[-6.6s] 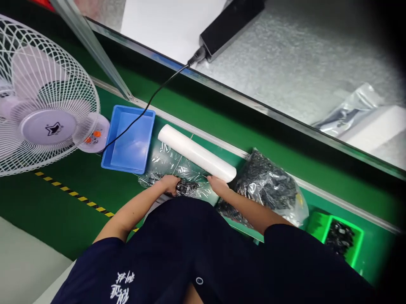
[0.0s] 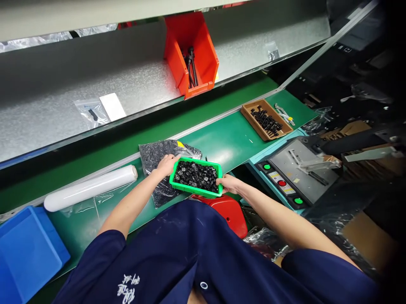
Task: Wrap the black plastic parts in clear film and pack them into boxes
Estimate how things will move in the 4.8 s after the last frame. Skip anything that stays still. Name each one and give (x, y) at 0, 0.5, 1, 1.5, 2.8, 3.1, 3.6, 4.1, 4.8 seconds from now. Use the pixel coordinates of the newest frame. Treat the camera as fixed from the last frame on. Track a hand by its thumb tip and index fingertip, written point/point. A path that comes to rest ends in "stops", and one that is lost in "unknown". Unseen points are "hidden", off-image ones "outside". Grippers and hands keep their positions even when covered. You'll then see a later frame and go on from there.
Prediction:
green plastic bin: (197, 177) (199, 162) (202, 164) (201, 164) (188, 162) (189, 162) (188, 160) (186, 159) (184, 156)
heap of small black plastic parts: (197, 176) (198, 160) (201, 163) (201, 164) (184, 160) (186, 161) (183, 160) (180, 161) (174, 162)
left hand: (170, 165)/(180, 156) (168, 161)/(172, 156) (173, 177)/(174, 172) (171, 171)/(174, 171) (172, 162)/(171, 158) (169, 158)/(172, 157) stops
right hand: (216, 185)/(216, 182) (216, 163)/(215, 160) (219, 164)/(217, 161) (215, 169)/(216, 165) (189, 163)/(192, 161) (193, 164)/(196, 161) (188, 158)/(196, 155) (184, 157)/(192, 154) (183, 155)/(187, 151)

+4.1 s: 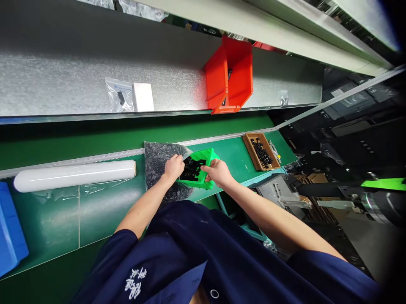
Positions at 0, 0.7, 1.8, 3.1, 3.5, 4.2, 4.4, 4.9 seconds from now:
green plastic bin: (197, 169) (197, 165) (194, 163) (193, 172) (193, 174) (201, 175) (204, 173) (214, 171)
heap of small black plastic parts: (192, 170) (184, 169) (177, 167) (176, 176) hidden hidden hidden hidden
left hand: (180, 162)/(181, 163) (179, 163)/(181, 164) (179, 163)/(180, 162) (176, 163)/(175, 164) (174, 164)/(174, 167) (177, 157)/(178, 157) (179, 155)/(179, 157) (177, 154)/(175, 158)
right hand: (200, 167)/(210, 167) (201, 165)/(208, 163) (197, 164)/(197, 162) (193, 184)/(195, 185) (195, 191)/(196, 194) (218, 191)/(222, 196) (217, 190)/(222, 195) (238, 182)/(241, 185)

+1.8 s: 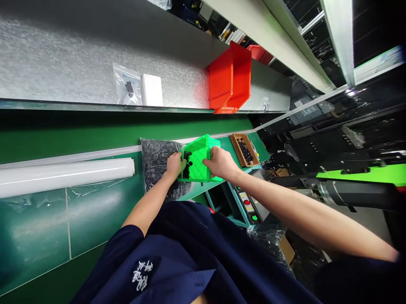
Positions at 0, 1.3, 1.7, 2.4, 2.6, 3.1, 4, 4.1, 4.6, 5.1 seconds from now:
green plastic bin: (199, 160) (198, 169) (197, 171) (203, 172) (205, 170) (212, 168) (225, 159) stops
heap of small black plastic parts: (187, 165) (185, 174) hidden hidden hidden hidden hidden hidden hidden hidden
left hand: (182, 160)/(182, 160) (178, 160)/(178, 162) (177, 162)/(177, 164) (180, 155)/(180, 155) (181, 153)/(181, 154) (179, 152)/(176, 156) (182, 171)/(176, 164) (181, 172)/(176, 165) (174, 175)/(172, 173) (196, 163)/(198, 166)
right hand: (207, 161)/(207, 159) (203, 181)/(204, 182) (204, 187)/(205, 190) (224, 186)/(227, 191) (222, 185)/(227, 190) (239, 177)/(241, 179) (229, 170)/(233, 172) (225, 171)/(227, 171) (199, 163)/(196, 165) (212, 146)/(209, 148)

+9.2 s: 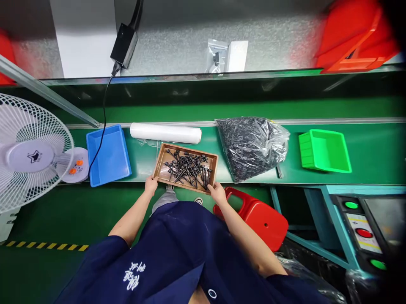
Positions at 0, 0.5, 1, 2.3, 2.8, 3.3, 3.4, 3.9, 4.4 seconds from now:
green plastic bin: (325, 151) (325, 151) (325, 151) (321, 146) (365, 146) (361, 151) stops
brown tray of long black screws: (186, 168) (184, 164) (267, 193) hidden hidden hidden (360, 222) (371, 212) outside
left hand: (157, 177)/(156, 175) (158, 167)/(159, 167) (222, 158)/(220, 158) (314, 151)/(310, 144) (355, 152)/(347, 142) (258, 139)/(248, 127) (249, 140)/(237, 130) (263, 141)/(255, 130) (309, 145)/(296, 132)
right hand: (210, 184)/(212, 185) (213, 180)/(212, 179) (309, 240)/(306, 239) unknown

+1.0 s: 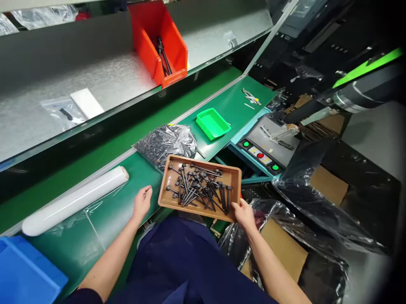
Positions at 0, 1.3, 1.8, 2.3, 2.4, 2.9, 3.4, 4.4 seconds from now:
green plastic bin: (213, 123) (211, 126) (227, 113) (228, 117) stops
brown tray of long black screws: (200, 188) hidden hidden hidden (248, 169) (248, 159) (253, 148) (180, 163)
left hand: (151, 190)/(152, 188) (208, 133)/(204, 129) (224, 122)/(218, 117) (169, 151)/(157, 147) (165, 155)/(152, 153) (176, 148)/(165, 143) (201, 133)/(190, 129) (145, 211)/(144, 209)

